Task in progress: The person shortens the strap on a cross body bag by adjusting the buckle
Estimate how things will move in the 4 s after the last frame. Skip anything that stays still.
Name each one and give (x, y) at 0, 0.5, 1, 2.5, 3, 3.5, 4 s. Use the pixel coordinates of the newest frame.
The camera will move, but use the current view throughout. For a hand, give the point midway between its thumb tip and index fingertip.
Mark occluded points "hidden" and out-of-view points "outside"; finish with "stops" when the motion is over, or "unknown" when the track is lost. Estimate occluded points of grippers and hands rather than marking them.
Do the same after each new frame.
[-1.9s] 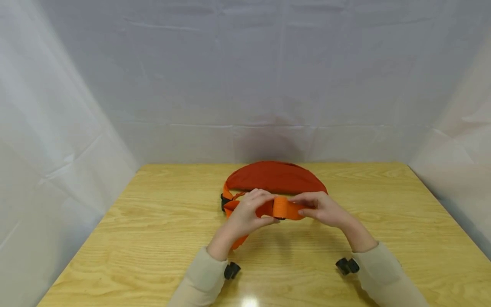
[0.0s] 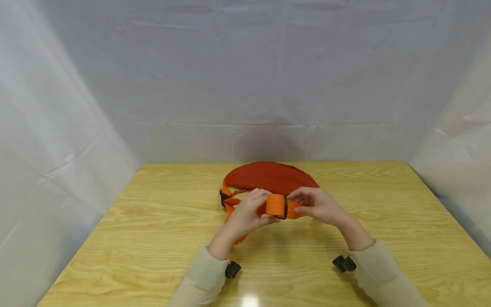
left hand: (272, 210) (271, 207) (270, 207) (265, 204) (265, 203) (261, 199) (247, 200)

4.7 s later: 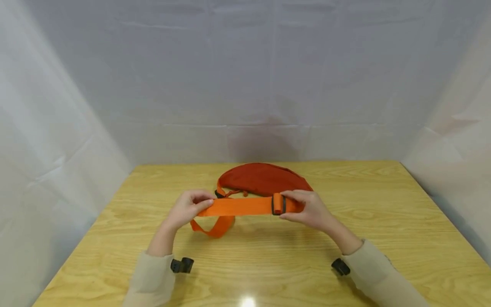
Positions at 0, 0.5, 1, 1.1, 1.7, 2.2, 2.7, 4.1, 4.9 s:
left hand: (211, 199) (200, 198) (208, 202) (212, 206) (234, 202) (263, 201) stops

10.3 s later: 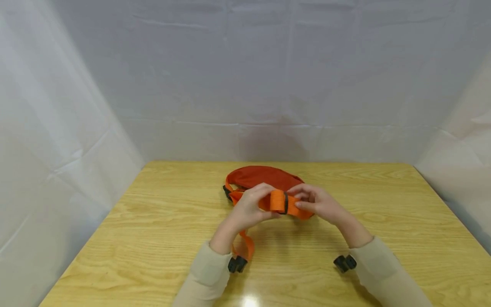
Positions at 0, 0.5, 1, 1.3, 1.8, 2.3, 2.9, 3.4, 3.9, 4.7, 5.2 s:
red cross body bag with orange strap: (265, 177) (266, 177) (266, 177) (266, 178) (267, 178) (268, 179) (268, 182) (269, 182) (269, 183) (276, 188) (277, 188)
left hand: (274, 205) (274, 205) (273, 207) (273, 206) (268, 204) (267, 205) (247, 199) (224, 195) (230, 198) (247, 231) (240, 212)
right hand: (283, 197) (278, 197) (276, 202) (276, 203) (280, 203) (279, 203) (283, 203) (285, 204) (288, 201) (302, 230) (295, 230)

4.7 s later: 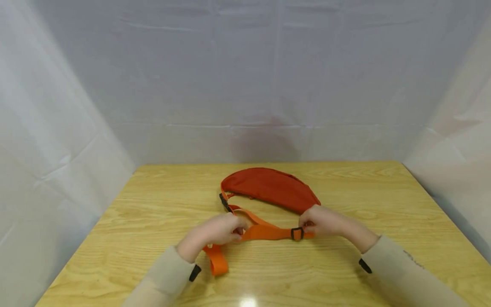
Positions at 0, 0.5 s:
left hand: (240, 231) (233, 212)

